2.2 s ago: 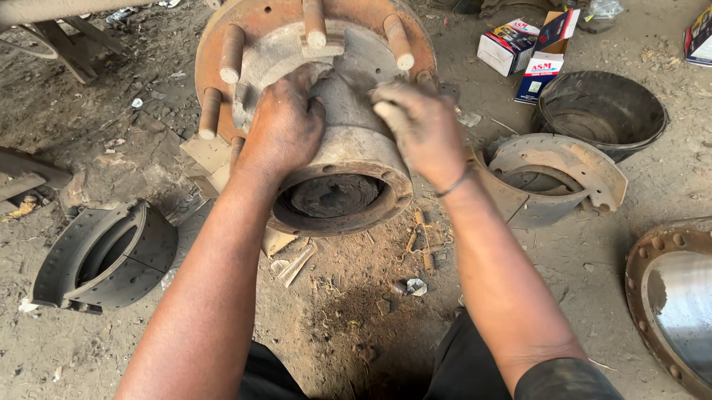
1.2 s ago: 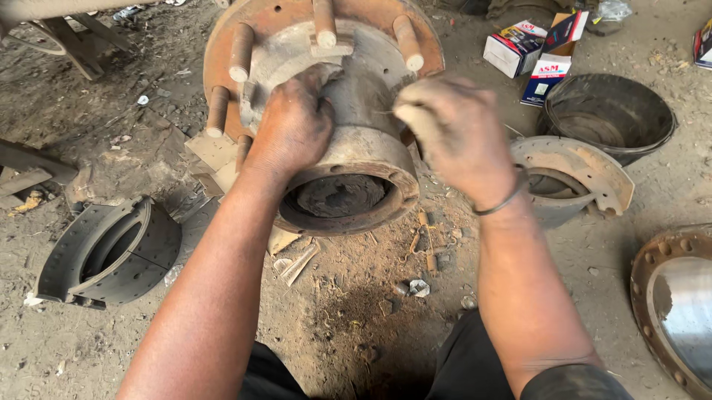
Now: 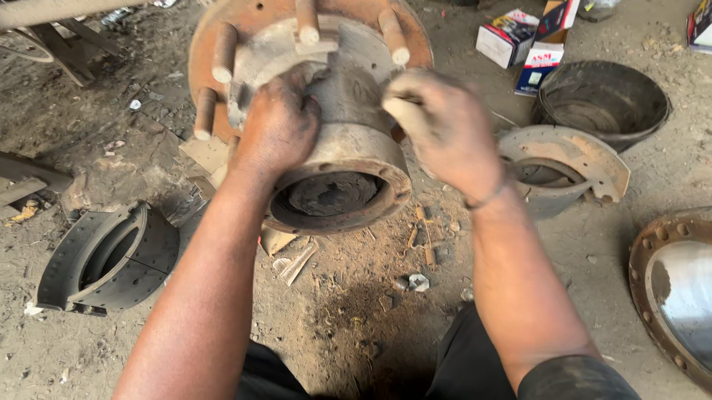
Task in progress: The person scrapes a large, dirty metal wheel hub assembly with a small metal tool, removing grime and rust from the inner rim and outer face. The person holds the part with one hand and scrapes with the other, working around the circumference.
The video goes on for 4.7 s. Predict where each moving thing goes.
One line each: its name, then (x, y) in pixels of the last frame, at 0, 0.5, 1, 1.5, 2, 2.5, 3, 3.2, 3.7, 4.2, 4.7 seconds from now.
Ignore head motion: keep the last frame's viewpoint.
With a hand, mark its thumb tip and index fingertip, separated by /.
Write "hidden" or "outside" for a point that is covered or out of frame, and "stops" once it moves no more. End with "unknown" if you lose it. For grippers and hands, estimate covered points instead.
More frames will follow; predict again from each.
thin flat metal scraper blade: (385, 98) (382, 95) (374, 104) (372, 96) (384, 89) (408, 88) (386, 106) (386, 109) (396, 94) (395, 98) (389, 102)
right hand: (382, 102)/(386, 102) (378, 103)/(383, 108) (380, 106)/(387, 109) (377, 96)/(375, 94) (387, 86)/(391, 88) (411, 89)/(412, 90) (384, 104)/(389, 109) (390, 100)/(393, 105) (401, 98)/(404, 102) (410, 95)/(410, 103) (394, 98)/(399, 104)

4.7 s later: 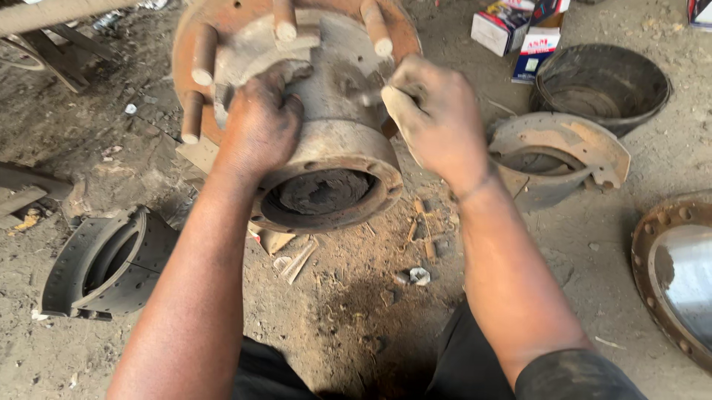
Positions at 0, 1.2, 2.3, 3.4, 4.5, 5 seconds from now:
thin flat metal scraper blade: (379, 96) (374, 94) (386, 93) (394, 93) (403, 98) (399, 106)
left hand: (290, 101)/(303, 70) (289, 100)/(296, 71) (288, 101)/(291, 72) (291, 99)/(294, 68) (284, 98)/(286, 69) (283, 99)/(286, 72)
right hand: (383, 91)/(389, 97) (384, 98)/(388, 105) (390, 107)/(400, 116) (396, 88)/(403, 100) (388, 98)/(385, 95) (388, 101)/(383, 106)

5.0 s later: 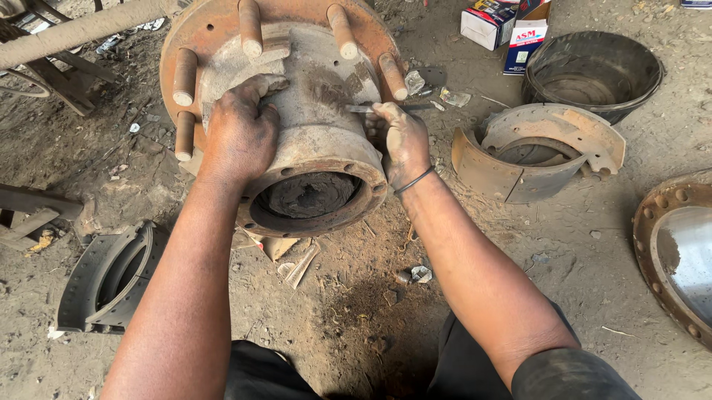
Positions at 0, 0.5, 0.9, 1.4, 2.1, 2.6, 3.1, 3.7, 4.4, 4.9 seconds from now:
thin flat metal scraper blade: (387, 108) (390, 108) (375, 106) (394, 118) (376, 111) (391, 110) (373, 102) (351, 76) (350, 72) (368, 79)
left hand: (272, 109)/(274, 83) (270, 107)/(278, 87) (272, 91)/(284, 79) (272, 88)/(273, 84) (269, 88)/(276, 79) (269, 87)/(273, 88) (272, 86)/(275, 85) (301, 78)/(297, 90) (299, 79)/(306, 79) (298, 79)/(305, 76)
right hand: (376, 103)/(372, 109) (374, 104)/(370, 109) (368, 109)/(365, 116) (380, 112)/(376, 116) (368, 112)/(364, 116) (366, 106)/(363, 109) (358, 106)/(355, 107) (344, 85)/(348, 80) (352, 82)/(355, 76) (364, 80)/(367, 79)

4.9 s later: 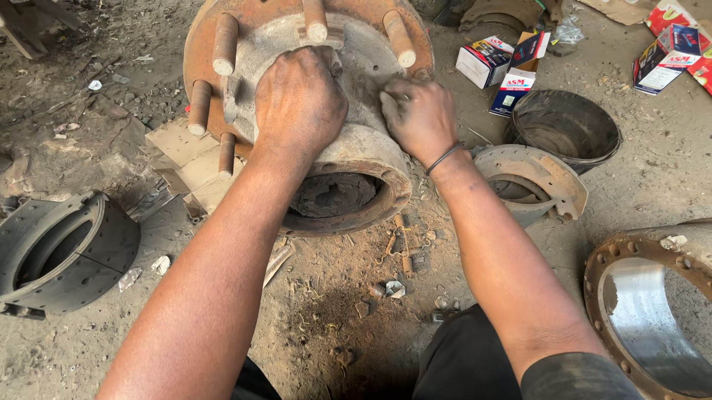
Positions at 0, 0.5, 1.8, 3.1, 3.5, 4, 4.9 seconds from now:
thin flat metal scraper blade: (385, 91) (387, 88) (380, 82) (385, 87) (385, 87) (386, 92) (378, 112)
left hand: (320, 76)/(326, 74) (323, 70)/(324, 60) (328, 81)/(330, 76) (291, 80)/(298, 77) (288, 79)/(292, 80) (289, 74)/(300, 72) (285, 77)/(294, 75)
right hand: (381, 92)/(383, 91) (379, 87)/(383, 84) (382, 89)/(384, 82) (378, 102)/(378, 99) (388, 99)/(384, 101) (382, 110)/(378, 112) (381, 112)/(378, 110)

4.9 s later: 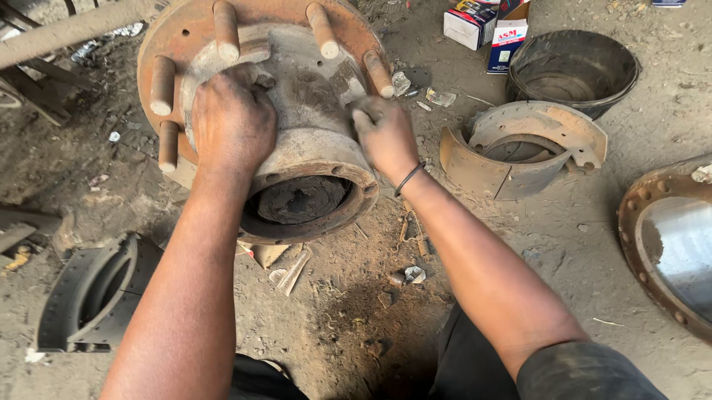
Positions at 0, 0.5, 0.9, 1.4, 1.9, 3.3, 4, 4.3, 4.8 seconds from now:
thin flat metal scraper blade: (354, 103) (357, 96) (366, 88) (338, 87) (346, 73) (332, 70) (335, 70) stops
left hand: (250, 92)/(260, 87) (250, 91)/(256, 86) (255, 89)/(268, 83) (264, 93)/(274, 82) (262, 89)/(269, 85) (290, 88)/(283, 87) (276, 96)/(274, 90) (283, 94)/(266, 91) (275, 91)/(273, 90)
right hand: (356, 103)/(354, 101) (358, 93)/(355, 97) (367, 92)/(373, 92) (343, 93)/(346, 92) (339, 84)/(345, 83) (336, 67)/(340, 72) (345, 81)/(349, 93) (336, 87)/(340, 88) (335, 76)/(339, 72)

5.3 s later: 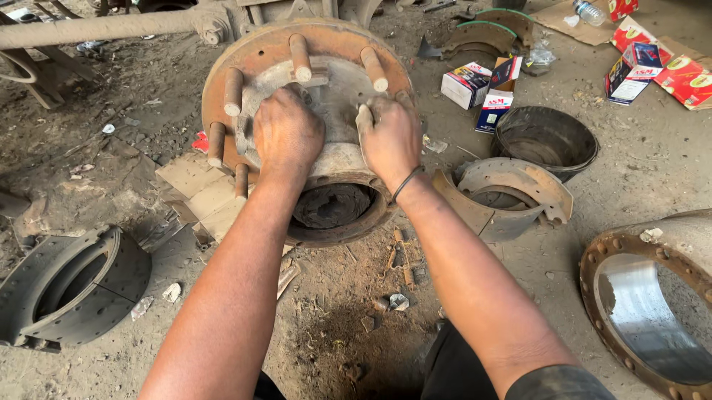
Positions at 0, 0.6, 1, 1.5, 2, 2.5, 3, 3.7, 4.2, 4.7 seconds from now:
thin flat metal scraper blade: (362, 107) (368, 105) (341, 103) (377, 110) (357, 108) (384, 119) (366, 118) (369, 120) (376, 115) (337, 99)
right hand: (352, 110)/(352, 113) (358, 107)/(363, 110) (349, 103)/(349, 101) (370, 104)/(374, 104) (373, 112)/(372, 114) (383, 120)/(384, 121) (377, 124)/(374, 131) (379, 131)/(378, 135) (367, 107)/(363, 107) (347, 94)/(351, 90)

